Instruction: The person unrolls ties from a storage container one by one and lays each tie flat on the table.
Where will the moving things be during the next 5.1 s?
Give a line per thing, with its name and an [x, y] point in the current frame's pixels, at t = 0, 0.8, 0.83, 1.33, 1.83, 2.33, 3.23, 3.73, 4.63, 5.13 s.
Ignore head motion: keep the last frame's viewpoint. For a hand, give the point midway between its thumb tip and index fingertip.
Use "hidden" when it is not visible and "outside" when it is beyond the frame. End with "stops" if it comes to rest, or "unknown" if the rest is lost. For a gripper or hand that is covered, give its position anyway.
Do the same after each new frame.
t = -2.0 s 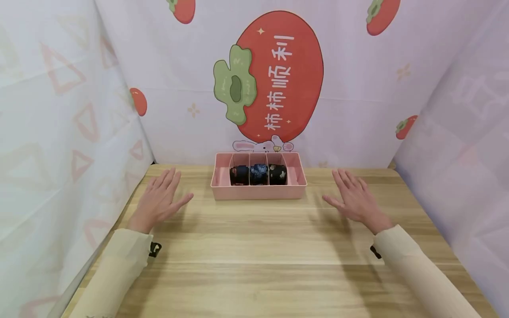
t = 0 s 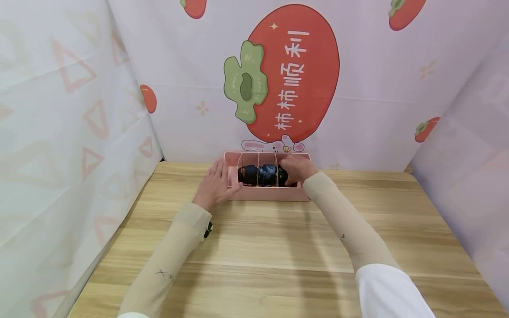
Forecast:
black floral tie: [283, 177] [281, 177] [281, 177] [280, 176] [282, 173] [282, 166] [281, 168] [271, 197] [260, 224] [258, 227]
right hand: [283, 179] [281, 180] [281, 180] [280, 180] [281, 176] [285, 168] [286, 167] [276, 191] [266, 219] [268, 223]

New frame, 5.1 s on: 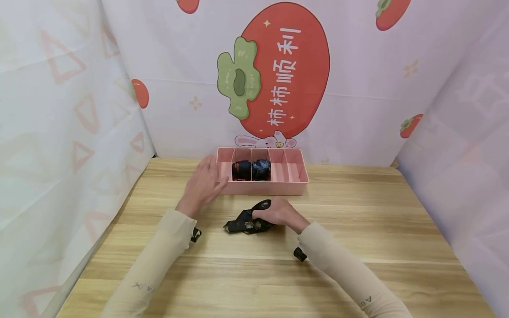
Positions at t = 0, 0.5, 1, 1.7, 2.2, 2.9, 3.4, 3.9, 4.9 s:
black floral tie: [251, 221] [252, 221] [261, 220] [259, 221] [257, 221] [267, 219] [271, 217] stops
left hand: [220, 167] [237, 206] [251, 222] [250, 223] [250, 223] [251, 221] [248, 220] [247, 220] [240, 218]
right hand: [262, 217] [264, 217] [271, 216] [263, 209] [262, 218] [283, 209] [301, 208] [285, 209] [304, 209]

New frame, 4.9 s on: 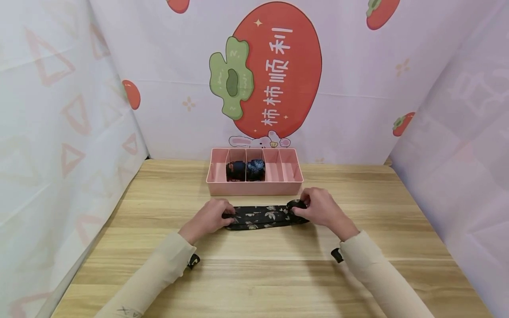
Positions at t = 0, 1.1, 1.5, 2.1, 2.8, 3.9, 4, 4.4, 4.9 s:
left hand: [234, 219] [228, 216] [224, 216] [218, 214] [215, 214] [207, 213] stops
right hand: [299, 208] [298, 205] [303, 207] [315, 203] [315, 201] [323, 202] [325, 201] [333, 201] [324, 202]

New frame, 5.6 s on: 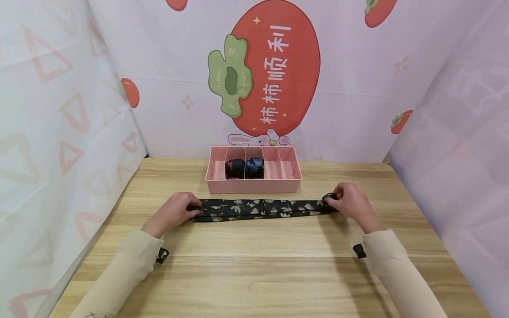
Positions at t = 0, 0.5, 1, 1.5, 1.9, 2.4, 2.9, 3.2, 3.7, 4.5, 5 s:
left hand: [199, 210] [196, 210] [195, 210] [191, 209] [188, 209] [188, 210] [186, 210] [183, 209] [178, 209] stops
right hand: [332, 199] [339, 197] [330, 198] [337, 200] [345, 196] [348, 194] [345, 196] [351, 194] [357, 196] [365, 194] [368, 200]

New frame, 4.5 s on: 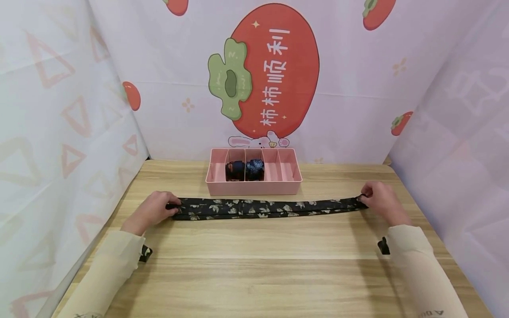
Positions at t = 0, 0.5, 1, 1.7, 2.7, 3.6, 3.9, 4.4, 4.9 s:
left hand: [178, 208] [178, 208] [179, 207] [181, 197] [219, 163] stops
right hand: [363, 198] [367, 203] [370, 202] [368, 188] [264, 159] [250, 175] [249, 175] [247, 174] [247, 169]

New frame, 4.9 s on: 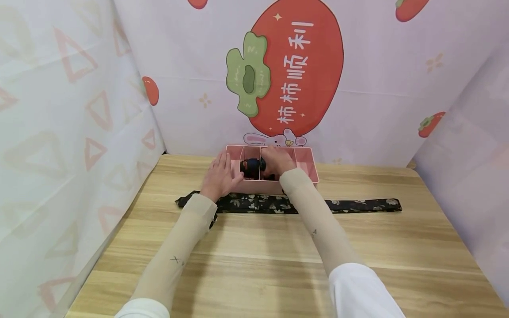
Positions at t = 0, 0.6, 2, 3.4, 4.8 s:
blue patterned tie: [264, 167] [266, 153] [271, 213] [268, 226] [264, 229]
left hand: [236, 164] [236, 164] [235, 163] [246, 195] [255, 229]
right hand: [262, 168] [264, 153] [276, 209] [275, 223] [267, 220]

